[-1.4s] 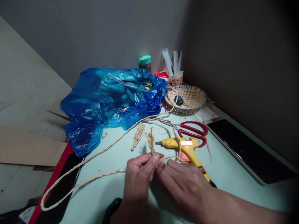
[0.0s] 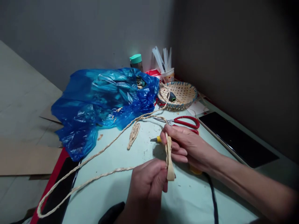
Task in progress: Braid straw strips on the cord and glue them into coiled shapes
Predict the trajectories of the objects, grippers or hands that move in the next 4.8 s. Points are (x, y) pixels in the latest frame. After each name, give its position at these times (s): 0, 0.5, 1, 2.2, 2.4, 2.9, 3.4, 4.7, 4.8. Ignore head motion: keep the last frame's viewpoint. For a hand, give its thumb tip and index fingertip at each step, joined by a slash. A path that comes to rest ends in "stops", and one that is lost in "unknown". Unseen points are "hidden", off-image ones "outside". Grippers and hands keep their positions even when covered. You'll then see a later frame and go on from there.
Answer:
braided straw strips: (169, 157) (170, 162) (156, 147) (156, 138) (154, 140) (154, 141) (149, 147) (155, 146) (158, 150)
left hand: (166, 166)/(173, 184) (171, 171)/(185, 177) (159, 153)/(164, 160) (153, 155)/(157, 159) (152, 158)/(159, 163) (148, 152)/(152, 149) (157, 149)/(161, 153) (154, 150)/(158, 153) (158, 152)/(162, 156)
right hand: (165, 123)/(165, 145) (172, 134)/(168, 159) (156, 142)/(154, 141) (156, 147)/(161, 163) (154, 150)/(167, 168) (157, 144)/(163, 159) (156, 154)/(153, 164) (159, 140)/(157, 138) (161, 135)/(155, 134)

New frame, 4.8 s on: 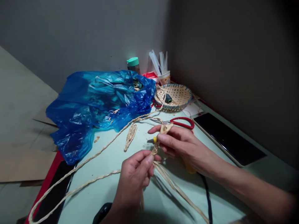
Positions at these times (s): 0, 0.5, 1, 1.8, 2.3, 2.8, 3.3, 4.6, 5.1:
braided straw strips: (155, 150) (165, 154) (165, 152) (153, 145) (156, 131) (150, 148) (149, 140) (150, 143) (153, 145)
left hand: (154, 153)/(158, 156) (169, 159)/(172, 169) (167, 159)/(169, 168) (146, 148)/(148, 150) (151, 167)/(159, 155) (152, 150)/(155, 152) (150, 153)/(150, 153) (149, 149)/(150, 153) (148, 152)/(150, 160)
right hand: (157, 136)/(152, 135) (165, 120)/(165, 136) (165, 119)/(163, 135) (150, 153)/(155, 166) (151, 145)/(153, 155) (153, 154)/(150, 158) (154, 151)/(157, 157) (152, 154)/(156, 165) (154, 151)/(156, 157)

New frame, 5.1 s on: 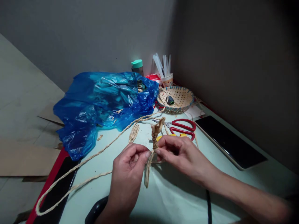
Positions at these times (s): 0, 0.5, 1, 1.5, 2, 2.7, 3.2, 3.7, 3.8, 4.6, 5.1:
braided straw strips: (155, 144) (154, 134) (148, 144) (153, 138) (153, 140) (168, 150) (161, 147) (104, 137) (102, 136) (127, 136) (134, 132)
oval coil of straw cord: (134, 134) (134, 134) (134, 134) (134, 134) (134, 134) (134, 134) (134, 134) (131, 140) (128, 140) (142, 142) (145, 142)
left hand: (149, 151)/(152, 159) (159, 164)/(166, 156) (155, 149)/(157, 151) (154, 149)/(155, 156) (153, 148)/(157, 151) (167, 160)/(170, 174) (155, 157)/(156, 178) (107, 144)/(112, 153) (105, 144)/(111, 148) (123, 145)/(126, 149) (141, 139)/(139, 141)
right hand: (156, 150)/(158, 156) (155, 143)/(157, 149) (154, 151)/(148, 154) (159, 152)/(162, 159) (155, 170)/(146, 166) (169, 123)/(167, 138) (164, 122)/(164, 138) (131, 135)/(131, 139) (130, 136)/(131, 139) (159, 145)/(141, 142) (168, 150)/(147, 139)

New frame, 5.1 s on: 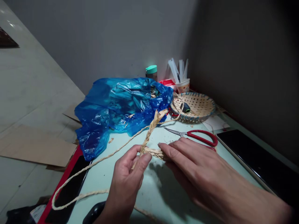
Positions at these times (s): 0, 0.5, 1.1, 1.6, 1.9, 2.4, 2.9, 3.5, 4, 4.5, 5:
braided straw strips: (146, 142) (146, 146) (149, 157) (146, 155) (144, 151) (145, 150) (146, 150) (148, 151) (149, 151) (146, 152) (144, 149)
oval coil of straw cord: (156, 154) (157, 158) (162, 166) (158, 164) (154, 161) (158, 164) (156, 163) (156, 162) (161, 168) (163, 170) (160, 166)
left hand: (153, 151)/(151, 152) (151, 155)/(152, 154) (152, 159)/(159, 157) (148, 156)/(150, 159) (147, 150)/(147, 163) (145, 149)/(150, 150) (141, 149)/(144, 166) (147, 151)/(154, 147) (155, 153)/(157, 169) (151, 155)/(151, 174) (146, 152)/(151, 170)
right hand: (184, 169)/(160, 151) (170, 160)/(163, 153) (168, 158)/(157, 155) (170, 169)/(152, 157) (161, 166)/(148, 156) (163, 161)/(148, 154) (159, 162)/(147, 154) (161, 161)/(151, 152) (163, 160)/(151, 160) (164, 156)/(160, 160) (159, 156)/(152, 153)

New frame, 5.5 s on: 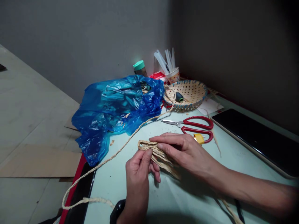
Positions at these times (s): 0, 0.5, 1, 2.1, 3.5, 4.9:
braided straw strips: (143, 145) (145, 147) (154, 152) (143, 147) (142, 153) (145, 147)
oval coil of straw cord: (160, 158) (161, 155) (169, 163) (156, 152) (159, 153) (156, 141)
left hand: (152, 147)/(156, 160) (153, 149)/(155, 167) (163, 155)/(171, 179) (151, 151)/(161, 164) (152, 152)/(145, 143) (144, 149)/(138, 146)
right hand: (159, 144)/(147, 143) (161, 139)/(152, 140) (162, 129)/(154, 132) (161, 148)/(154, 146) (154, 166)/(146, 155) (162, 136)/(153, 123)

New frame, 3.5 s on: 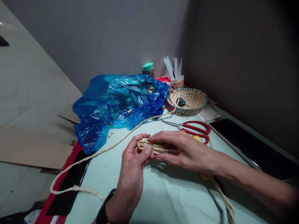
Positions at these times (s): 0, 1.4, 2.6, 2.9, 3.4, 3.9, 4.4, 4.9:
braided straw strips: (144, 144) (149, 138) (151, 145) (150, 145) (138, 145) (116, 144) (130, 155) (146, 155)
oval coil of straw cord: (158, 148) (157, 136) (156, 144) (156, 145) (155, 143) (154, 132) (149, 153) (149, 153)
left hand: (154, 144)/(148, 136) (149, 139)/(141, 137) (148, 143)/(144, 147) (147, 143)/(143, 148) (136, 137)/(136, 140) (107, 128)/(106, 130) (121, 129)/(121, 131) (140, 135)/(140, 132)
right hand: (155, 157)/(147, 146) (167, 128)/(159, 117) (165, 136)/(163, 130) (166, 136)/(162, 129) (163, 138)/(163, 131) (161, 129)/(165, 125) (154, 146)/(148, 142) (151, 167)/(156, 175)

